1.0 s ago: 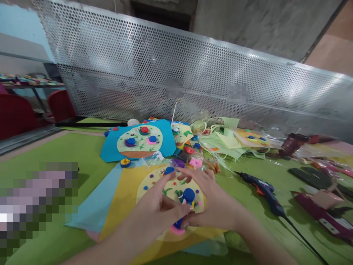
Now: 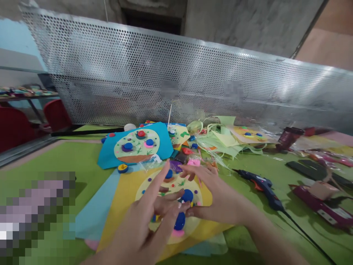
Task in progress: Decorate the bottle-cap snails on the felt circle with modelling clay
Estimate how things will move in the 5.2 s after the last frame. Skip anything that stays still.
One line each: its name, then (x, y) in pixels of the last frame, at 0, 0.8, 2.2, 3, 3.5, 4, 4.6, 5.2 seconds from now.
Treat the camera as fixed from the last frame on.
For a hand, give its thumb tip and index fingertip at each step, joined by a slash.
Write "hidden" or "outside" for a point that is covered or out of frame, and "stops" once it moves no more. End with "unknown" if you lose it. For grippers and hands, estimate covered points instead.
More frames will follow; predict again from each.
left hand: (175, 204)/(167, 163) (179, 213)/(183, 178) (184, 207)/(182, 176) (180, 194)/(176, 178) (193, 204)/(184, 184) (187, 196)/(178, 177) (182, 197)/(176, 179) (182, 195)/(173, 162)
right hand: (186, 213)/(179, 169) (183, 212)/(177, 169) (184, 213)/(177, 175) (183, 228)/(177, 173) (179, 237)/(176, 173) (177, 229)/(175, 176) (181, 213)/(180, 214) (180, 212)/(178, 217)

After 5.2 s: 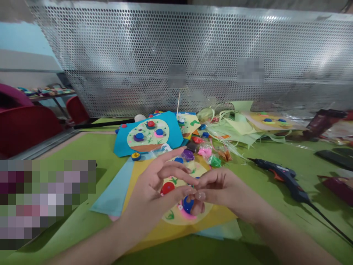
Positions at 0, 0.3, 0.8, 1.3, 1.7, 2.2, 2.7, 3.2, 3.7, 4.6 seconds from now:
left hand: (192, 182)/(183, 149) (193, 183)/(182, 150) (173, 197)/(166, 179) (170, 210)/(166, 197) (175, 208)/(171, 197) (175, 210)/(174, 199) (175, 209)/(173, 201) (171, 206)/(173, 200) (168, 202)/(168, 213) (164, 202)/(168, 208)
right hand: (191, 198)/(190, 202) (194, 201)/(192, 203) (194, 179)/(189, 183) (192, 185)/(187, 188) (195, 182)/(190, 187) (195, 182)/(191, 187) (193, 194)/(180, 183) (191, 213)/(168, 191) (189, 218)/(165, 192) (185, 222)/(165, 191)

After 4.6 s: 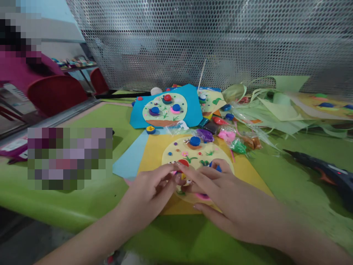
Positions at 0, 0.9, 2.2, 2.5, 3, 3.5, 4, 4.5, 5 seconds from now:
green clay in clear plastic bag: (238, 146) (238, 146) (238, 146) (238, 145) (239, 144) (242, 143) (213, 146) (208, 153) (211, 152)
left hand: (175, 177)/(179, 183) (165, 179)/(168, 156) (159, 182)/(163, 152) (159, 145)/(160, 120) unknown
right hand: (197, 200)/(178, 166) (207, 193)/(180, 167) (208, 200)/(176, 173) (238, 140)/(223, 121) (227, 144)/(229, 132) (230, 143)/(224, 130) (215, 154)/(209, 129) (212, 159)/(204, 140) (213, 161)/(210, 141)

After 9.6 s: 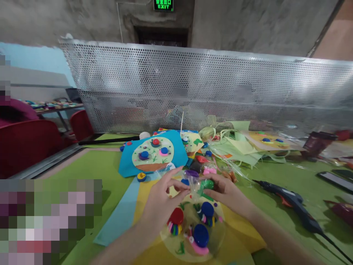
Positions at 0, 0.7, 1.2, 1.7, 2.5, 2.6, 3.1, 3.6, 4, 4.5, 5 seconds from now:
green clay in clear plastic bag: (206, 185) (201, 193) (202, 195) (203, 195) (220, 181) (222, 180) (225, 180) (225, 184) stops
left hand: (189, 187)/(182, 167) (193, 196)/(182, 165) (190, 200)/(187, 168) (191, 201)/(170, 164) (180, 172)/(176, 165) (179, 171)/(177, 166) (176, 171)/(175, 169) (183, 176)/(174, 162) (201, 203)/(189, 172) (204, 212)/(203, 181) (216, 236)/(220, 194)
right hand: (204, 189)/(200, 182) (202, 198)/(198, 189) (201, 203)/(197, 189) (200, 205)/(196, 188) (212, 178)/(212, 177) (213, 177)/(214, 177) (214, 178)/(216, 177) (218, 174)/(218, 166) (198, 214)/(204, 212) (200, 210)/(205, 207) (204, 210)/(198, 198)

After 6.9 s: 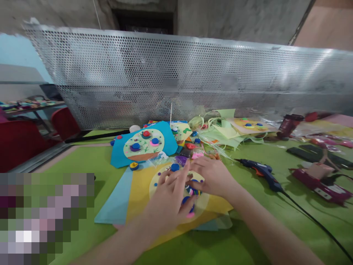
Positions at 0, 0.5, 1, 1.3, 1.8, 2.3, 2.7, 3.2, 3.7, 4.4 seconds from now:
left hand: (194, 195)/(193, 162) (188, 192)/(190, 158) (184, 195)/(192, 160) (182, 198)/(194, 164) (189, 201)/(195, 164) (187, 187)/(184, 155) (179, 169)/(171, 150) (181, 172)/(169, 142) (183, 174)/(169, 143) (180, 172)/(168, 146)
right hand: (188, 181)/(188, 175) (188, 180)/(190, 174) (188, 181)/(189, 174) (186, 182)/(188, 176) (186, 184)/(187, 178) (185, 188)/(182, 185) (177, 194)/(174, 189) (182, 185)/(183, 185) (183, 185)/(184, 185) (195, 160)/(196, 169)

